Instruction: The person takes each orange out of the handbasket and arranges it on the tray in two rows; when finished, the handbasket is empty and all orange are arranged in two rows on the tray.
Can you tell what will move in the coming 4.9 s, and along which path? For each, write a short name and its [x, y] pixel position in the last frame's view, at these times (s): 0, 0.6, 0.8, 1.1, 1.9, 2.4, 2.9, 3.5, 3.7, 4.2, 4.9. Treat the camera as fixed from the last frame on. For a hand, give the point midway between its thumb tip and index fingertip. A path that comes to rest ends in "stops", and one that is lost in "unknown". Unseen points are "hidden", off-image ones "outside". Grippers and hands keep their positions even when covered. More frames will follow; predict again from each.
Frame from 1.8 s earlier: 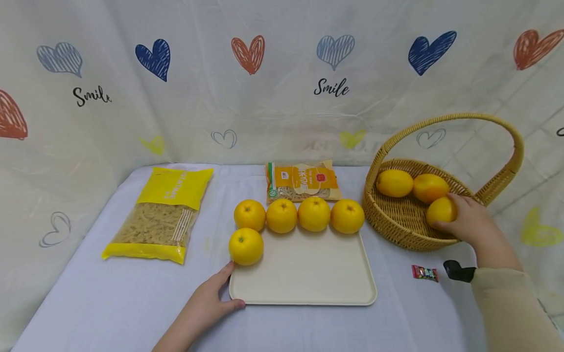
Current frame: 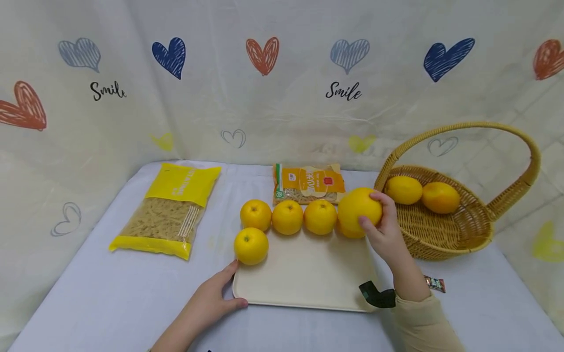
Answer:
orange: [360, 209] [312, 229] [310, 230] [298, 238] [287, 246] stops
right hand: [373, 205] [317, 230] [314, 231] [303, 237] [293, 245] [294, 245] [309, 234] [417, 196] [419, 193] [410, 191] [408, 190]

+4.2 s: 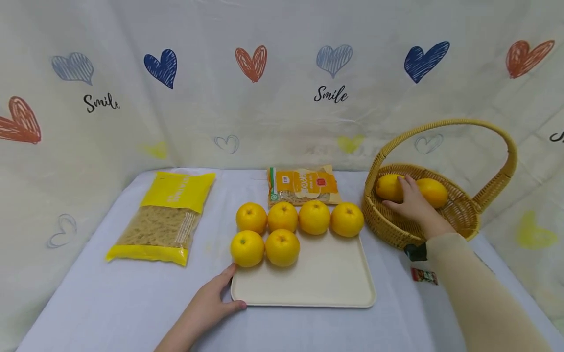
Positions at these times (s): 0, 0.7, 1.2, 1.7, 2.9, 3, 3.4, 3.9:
orange: [392, 188] [391, 190] [391, 191] [390, 192] [392, 201] [382, 205] [346, 222] [323, 239]
right hand: [400, 188] [397, 188] [398, 192] [398, 193] [401, 194] [390, 199] [354, 219] [329, 235]

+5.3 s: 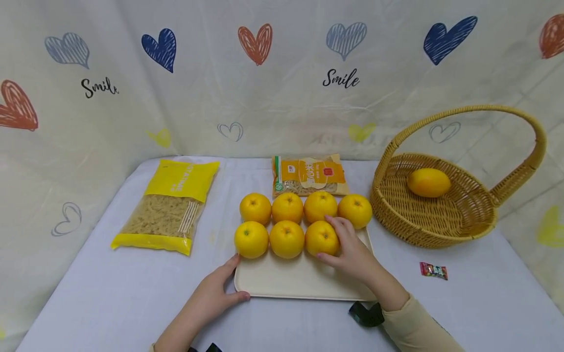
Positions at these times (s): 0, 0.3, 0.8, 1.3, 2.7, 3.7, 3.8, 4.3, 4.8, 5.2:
orange: [429, 182] [429, 182] [429, 182] [429, 183] [423, 188] [432, 182] [427, 187] [401, 205] [382, 217] [368, 234]
right hand: [328, 236] [338, 227] [442, 187] [443, 183] [438, 185] [451, 178] [445, 183] [419, 201] [401, 209] [376, 228]

